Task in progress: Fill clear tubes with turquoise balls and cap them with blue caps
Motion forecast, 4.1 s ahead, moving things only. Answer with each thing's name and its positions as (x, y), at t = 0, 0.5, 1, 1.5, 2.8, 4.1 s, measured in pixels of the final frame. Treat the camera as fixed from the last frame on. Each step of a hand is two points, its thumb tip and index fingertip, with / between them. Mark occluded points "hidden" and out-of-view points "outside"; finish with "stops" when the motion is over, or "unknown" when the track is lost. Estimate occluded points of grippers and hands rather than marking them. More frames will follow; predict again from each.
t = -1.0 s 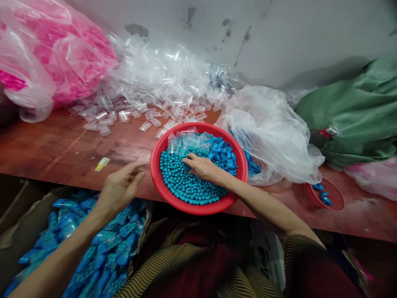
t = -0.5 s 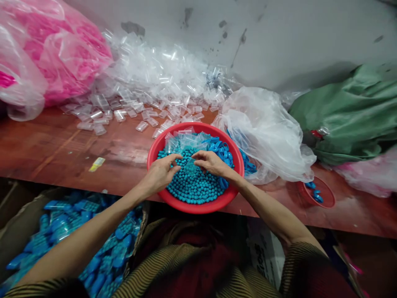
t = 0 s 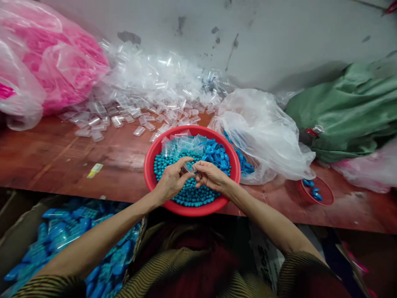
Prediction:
clear tube for turquoise balls: (189, 167) (187, 175) (198, 170) (189, 178) stops
left hand: (192, 175)/(193, 163) (185, 187)/(187, 183) (208, 175)/(205, 172) (198, 176)/(191, 177) (197, 177)/(196, 169) (196, 175)/(195, 169)
right hand: (192, 166)/(194, 167) (213, 163)/(212, 163) (225, 169)/(220, 168) (216, 178)/(216, 180) (199, 177)/(196, 180) (187, 191)/(190, 169)

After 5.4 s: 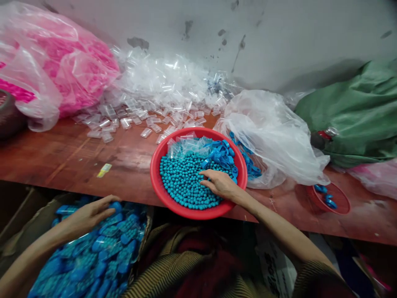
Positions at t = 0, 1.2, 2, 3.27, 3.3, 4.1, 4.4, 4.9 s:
clear tube for turquoise balls: hidden hidden (201, 165) (201, 173) (201, 174) (200, 170) (201, 173) (192, 169)
blue cap: hidden hidden (207, 162) (204, 170) (204, 172) (203, 166) (203, 169) (195, 165)
left hand: (117, 206)/(120, 199) (191, 178)/(191, 179) (206, 169)/(202, 168) (207, 175)/(206, 166) (206, 175)/(206, 167) (208, 174)/(205, 159) (212, 174)/(208, 167) (196, 170)/(194, 161)
right hand: (200, 182)/(197, 174) (210, 163)/(207, 165) (210, 164)/(203, 158) (209, 175)/(204, 178) (208, 175)/(204, 178) (196, 188)/(199, 157) (195, 189)/(199, 160) (197, 183)/(202, 154)

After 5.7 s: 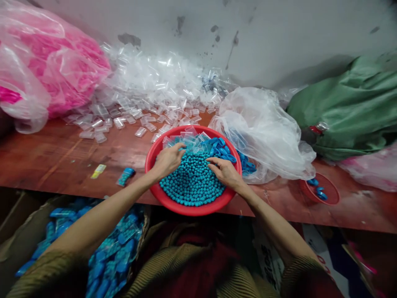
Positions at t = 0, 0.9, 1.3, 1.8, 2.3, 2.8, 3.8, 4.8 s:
clear tube for turquoise balls: hidden (195, 173) (202, 164) (194, 168) (194, 169) (194, 169) (193, 167) (136, 160)
blue cap: hidden hidden hidden hidden (199, 166) (197, 166) (195, 163) (139, 155)
left hand: (182, 150)/(183, 147) (194, 179)/(197, 173) (207, 169)/(206, 167) (199, 168)/(195, 165) (200, 168)/(195, 168) (200, 168)/(198, 160) (201, 168)/(198, 156) (139, 156)/(137, 151)
right hand: (208, 166)/(203, 161) (219, 163)/(212, 158) (221, 171)/(212, 169) (214, 168)/(214, 171) (202, 171)/(195, 164) (202, 168)/(197, 171) (188, 187)/(191, 156) (199, 173)/(196, 160)

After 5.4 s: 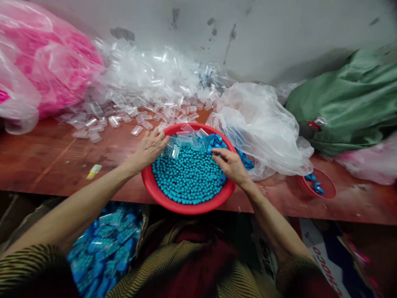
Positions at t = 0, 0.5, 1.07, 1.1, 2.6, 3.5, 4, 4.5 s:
clear tube for turquoise balls: hidden hidden (202, 165) (202, 164) (197, 168) (195, 166) (193, 170) (139, 157)
blue cap: hidden hidden (218, 158) (217, 157) (201, 164) (198, 162) (195, 165) (143, 152)
left hand: (164, 144)/(172, 142) (190, 178)/(190, 178) (212, 164)/(206, 166) (211, 164)/(206, 165) (205, 169)/(201, 156) (203, 168)/(199, 155) (204, 170)/(202, 164) (146, 156)/(144, 152)
right hand: (212, 159)/(208, 153) (222, 180)/(221, 178) (218, 161)/(214, 154) (217, 161)/(213, 153) (205, 165)/(204, 170) (196, 172)/(193, 154) (187, 184)/(192, 160) (202, 170)/(200, 158)

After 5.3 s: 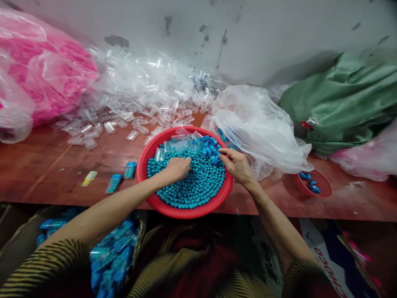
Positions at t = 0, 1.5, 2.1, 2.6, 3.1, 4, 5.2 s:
clear tube for turquoise balls: hidden (185, 169) (189, 171) (190, 172) (186, 169) (184, 170) (152, 162)
blue cap: hidden (196, 163) (197, 166) (194, 168) (189, 165) (188, 166) (157, 158)
left hand: (191, 169)/(189, 168) (192, 171)/(188, 171) (195, 175)/(193, 171) (194, 176)/(195, 166) (191, 170)/(192, 159) (190, 169)/(189, 162) (158, 164)/(158, 154)
right hand: (220, 156)/(215, 151) (197, 166)/(189, 158) (198, 170)/(194, 159) (197, 169)/(192, 166) (193, 168)/(187, 167) (196, 162)/(194, 152) (185, 178)/(187, 155)

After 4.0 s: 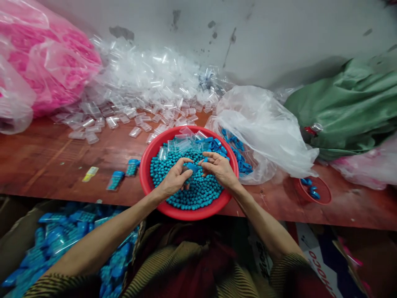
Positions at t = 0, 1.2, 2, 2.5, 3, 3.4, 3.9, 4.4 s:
clear tube for turquoise balls: (189, 171) (157, 161) hidden hidden hidden hidden hidden hidden
blue cap: (192, 167) (161, 157) hidden hidden hidden hidden hidden hidden
clear tube for turquoise balls: hidden hidden hidden hidden (175, 146) (181, 156) (194, 164) (203, 162)
blue cap: hidden hidden hidden hidden hidden hidden (212, 163) (219, 158)
left hand: (195, 170)/(193, 163) (163, 164)/(163, 153) unknown
right hand: (201, 163)/(199, 153) (188, 179)/(191, 156) (232, 154)/(226, 149) (217, 171)/(218, 170) (208, 176)/(207, 176) (206, 175)/(204, 173) (208, 167)/(207, 165) (218, 157)/(216, 154)

